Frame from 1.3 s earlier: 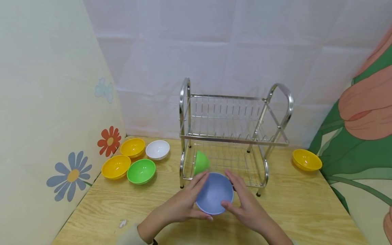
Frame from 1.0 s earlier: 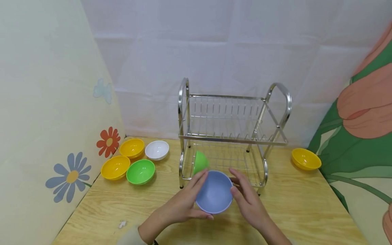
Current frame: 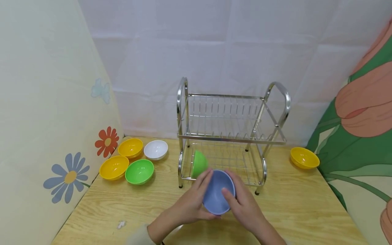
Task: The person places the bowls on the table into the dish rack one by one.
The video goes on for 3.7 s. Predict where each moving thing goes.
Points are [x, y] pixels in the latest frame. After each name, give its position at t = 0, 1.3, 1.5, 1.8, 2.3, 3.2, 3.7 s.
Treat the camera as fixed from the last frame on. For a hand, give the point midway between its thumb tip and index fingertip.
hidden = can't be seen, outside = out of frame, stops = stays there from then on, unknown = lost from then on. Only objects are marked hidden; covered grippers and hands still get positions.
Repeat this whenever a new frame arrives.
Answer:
blue plastic bowl: [219, 193] [230, 186] [230, 182] [228, 178] [225, 170] [219, 167] [215, 166]
left hand: [219, 196] [202, 179] [195, 171] [186, 158] [176, 130] [187, 92] [191, 87]
right hand: [225, 180] [235, 171] [235, 167] [233, 163] [229, 156] [221, 153] [217, 153]

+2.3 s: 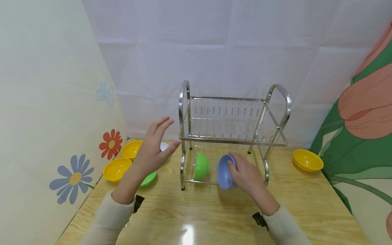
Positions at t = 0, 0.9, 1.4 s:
blue plastic bowl: [227, 171] [221, 168] [217, 168]
left hand: [177, 132] [188, 94] [192, 90]
right hand: [230, 158] [223, 155] [218, 154]

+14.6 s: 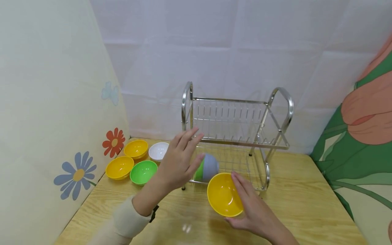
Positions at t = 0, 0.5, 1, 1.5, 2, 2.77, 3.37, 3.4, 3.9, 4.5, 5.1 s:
yellow plastic bowl: [226, 195] [225, 192] [225, 191] [224, 192] [220, 195] [216, 197] [217, 190] [217, 190] [220, 189] [224, 187] [228, 190]
left hand: [204, 144] [214, 167] [218, 187] [217, 197] [218, 199] [215, 199] [215, 194] [215, 193] [217, 193] [224, 191] [227, 194]
right hand: [231, 200] [230, 197] [230, 196] [228, 196] [224, 199] [217, 201] [228, 187] [229, 186] [231, 182] [233, 177] [238, 176]

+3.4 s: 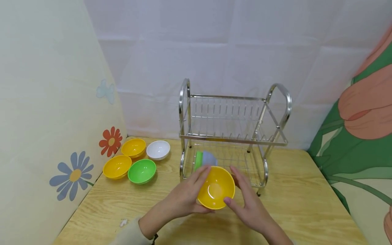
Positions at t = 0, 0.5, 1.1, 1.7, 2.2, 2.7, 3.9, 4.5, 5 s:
yellow plastic bowl: [216, 188] [219, 187] [223, 185] [227, 188] [233, 184] [236, 182] [242, 174] [239, 171] [234, 168]
left hand: [214, 191] [217, 191] [223, 189] [226, 192] [217, 181] [206, 172] [178, 122] [188, 99] [193, 91]
right hand: [228, 184] [230, 180] [231, 175] [237, 174] [242, 171] [246, 169] [250, 161] [246, 159] [240, 156]

